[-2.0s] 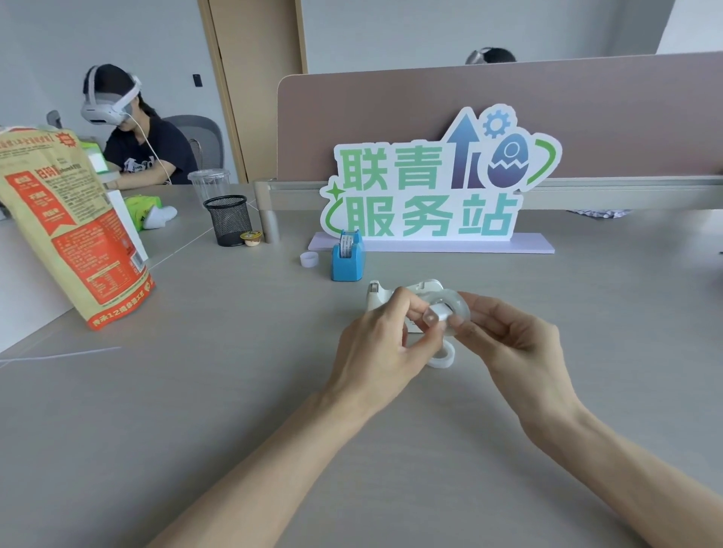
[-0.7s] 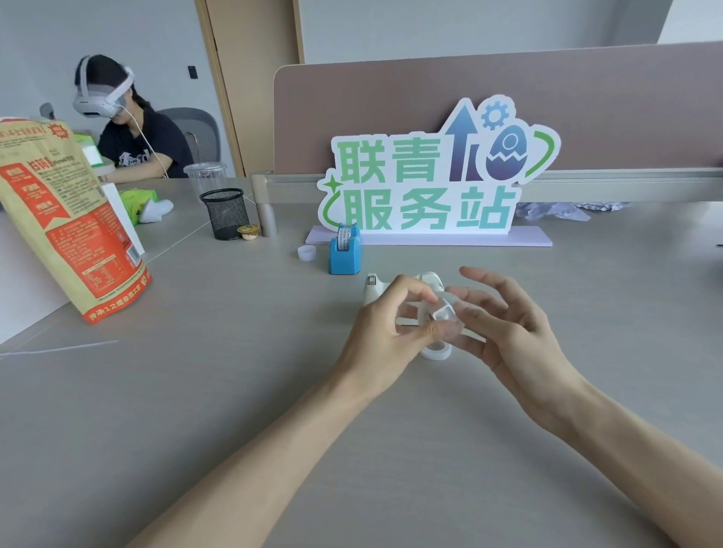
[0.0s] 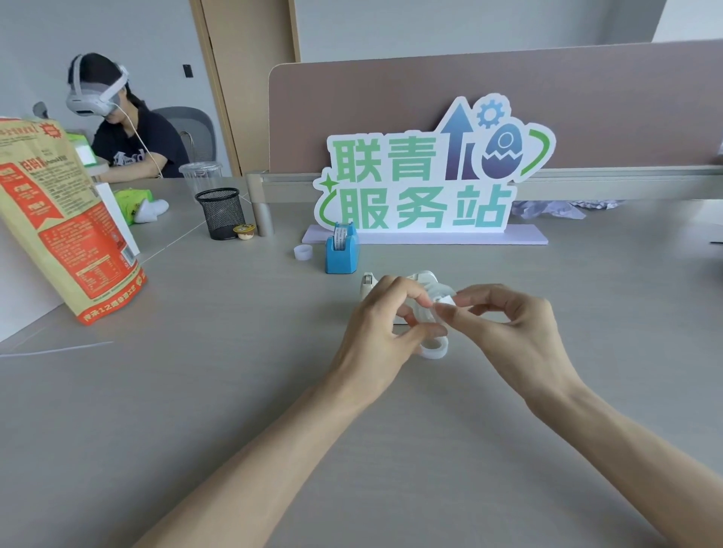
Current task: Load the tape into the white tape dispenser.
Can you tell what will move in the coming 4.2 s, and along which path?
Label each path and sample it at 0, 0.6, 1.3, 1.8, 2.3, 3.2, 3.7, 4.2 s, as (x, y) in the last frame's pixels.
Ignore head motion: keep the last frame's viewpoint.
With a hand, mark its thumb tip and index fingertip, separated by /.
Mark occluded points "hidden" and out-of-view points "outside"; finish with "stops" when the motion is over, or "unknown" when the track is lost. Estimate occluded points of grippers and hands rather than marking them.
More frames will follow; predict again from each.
clear tape roll: (426, 307) (422, 303) (435, 296) (437, 295) (435, 293) (436, 297) (434, 292) (428, 289)
small white plastic tape hub: (441, 301) (475, 286) (447, 297) (450, 300) (445, 299) (444, 305) (444, 298) (436, 302)
left hand: (444, 326)/(432, 305) (425, 296)/(431, 302) (428, 298)/(444, 295) (429, 301)/(444, 296) (426, 300)/(442, 291) (427, 309)/(437, 291) (425, 305)/(440, 293) (429, 292)/(434, 294)
right hand: (442, 300)/(450, 308) (467, 299)/(462, 271) (449, 311)/(450, 294) (446, 310)/(451, 299) (444, 309)/(447, 300) (439, 318)/(444, 311) (442, 307)/(445, 301) (438, 311)/(436, 297)

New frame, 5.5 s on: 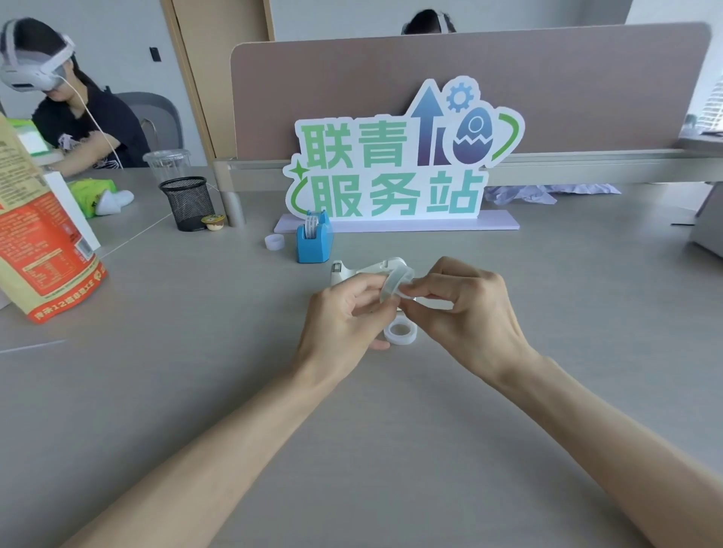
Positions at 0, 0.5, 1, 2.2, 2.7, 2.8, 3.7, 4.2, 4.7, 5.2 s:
clear tape roll: (395, 282) (388, 275) (401, 283) (414, 283) (417, 276) (416, 277) (400, 248) (387, 257) (388, 264) (383, 268)
small white plastic tape hub: (404, 289) (395, 281) (402, 286) (420, 283) (422, 273) (422, 275) (401, 256) (388, 261) (389, 267) (384, 271)
left hand: (394, 296)/(403, 283) (392, 281)/(396, 271) (398, 290)/(402, 285) (390, 276)/(397, 272) (401, 288)/(403, 261) (397, 286)/(399, 269) (348, 240)/(349, 245) (341, 247)/(339, 243) (346, 254)/(348, 255) (345, 255)/(348, 255)
right hand: (403, 297)/(398, 288) (406, 293)/(410, 269) (407, 295)/(409, 278) (418, 290)/(398, 272) (427, 278)/(404, 280) (425, 276)/(402, 278) (417, 257)/(417, 252) (403, 253)/(400, 241) (403, 258)/(394, 245) (406, 265)/(389, 253)

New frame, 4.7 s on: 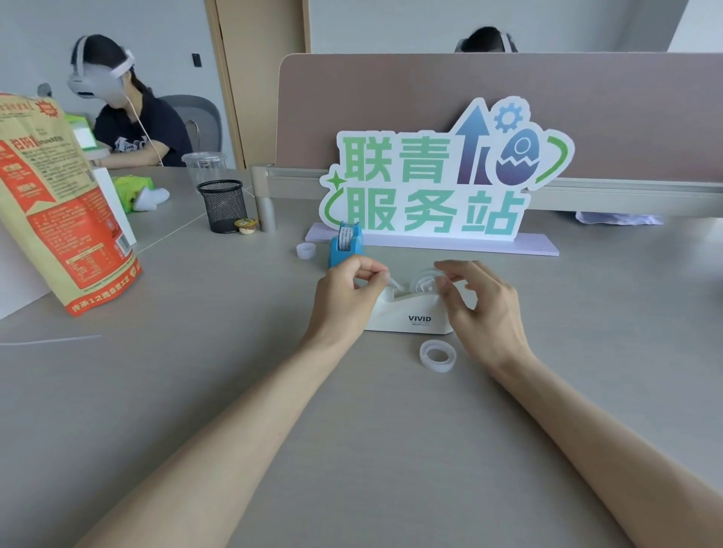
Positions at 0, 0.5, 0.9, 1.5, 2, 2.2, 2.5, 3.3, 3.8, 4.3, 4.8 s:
clear tape roll: (428, 285) (423, 289) (421, 292) (422, 291) (422, 291) (422, 291) (422, 291) (422, 291) (425, 281) (414, 280) (408, 246)
white tape dispenser: (408, 311) (408, 311) (408, 311) (408, 311) (408, 311) (408, 311) (408, 311) (408, 311) (414, 295) (412, 292) (407, 257)
left hand: (385, 272)/(387, 273) (384, 272)/(387, 273) (383, 273)/(385, 273) (368, 270)/(370, 263) (345, 271)/(344, 262) (343, 274)/(343, 266) (350, 289)/(351, 285) (353, 299)/(362, 298) (366, 308)/(368, 309) (405, 300)/(399, 311) (400, 262)/(392, 266)
right hand: (444, 281)/(436, 267) (448, 288)/(430, 274) (414, 304)/(424, 276) (415, 303)/(426, 260) (416, 304)/(425, 270) (415, 303)/(424, 270) (416, 304)/(423, 273) (416, 303)/(424, 271) (418, 308)/(444, 261) (418, 303)/(421, 282) (415, 263)/(420, 243)

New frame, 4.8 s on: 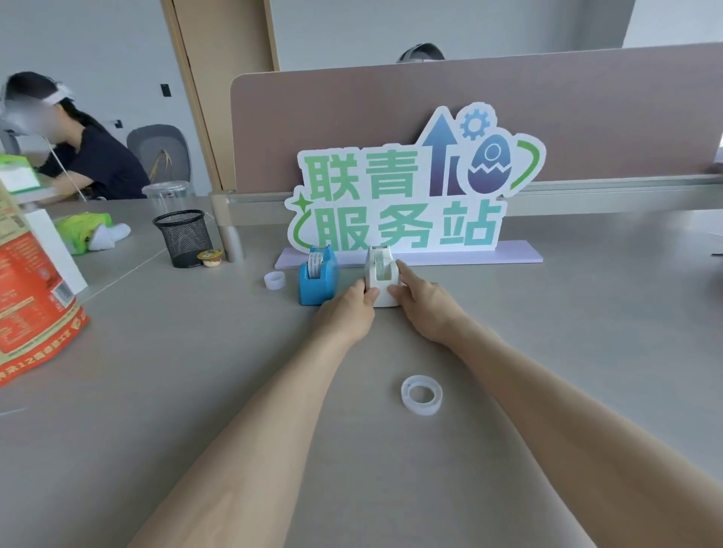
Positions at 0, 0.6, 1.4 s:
thin whitish tape roll: (421, 394) (421, 394) (438, 290)
left hand: (375, 285)/(369, 289) (366, 327)/(369, 306) (365, 332)/(373, 312)
right hand: (392, 284)/(396, 262) (415, 341)/(446, 376) (438, 292)/(452, 289)

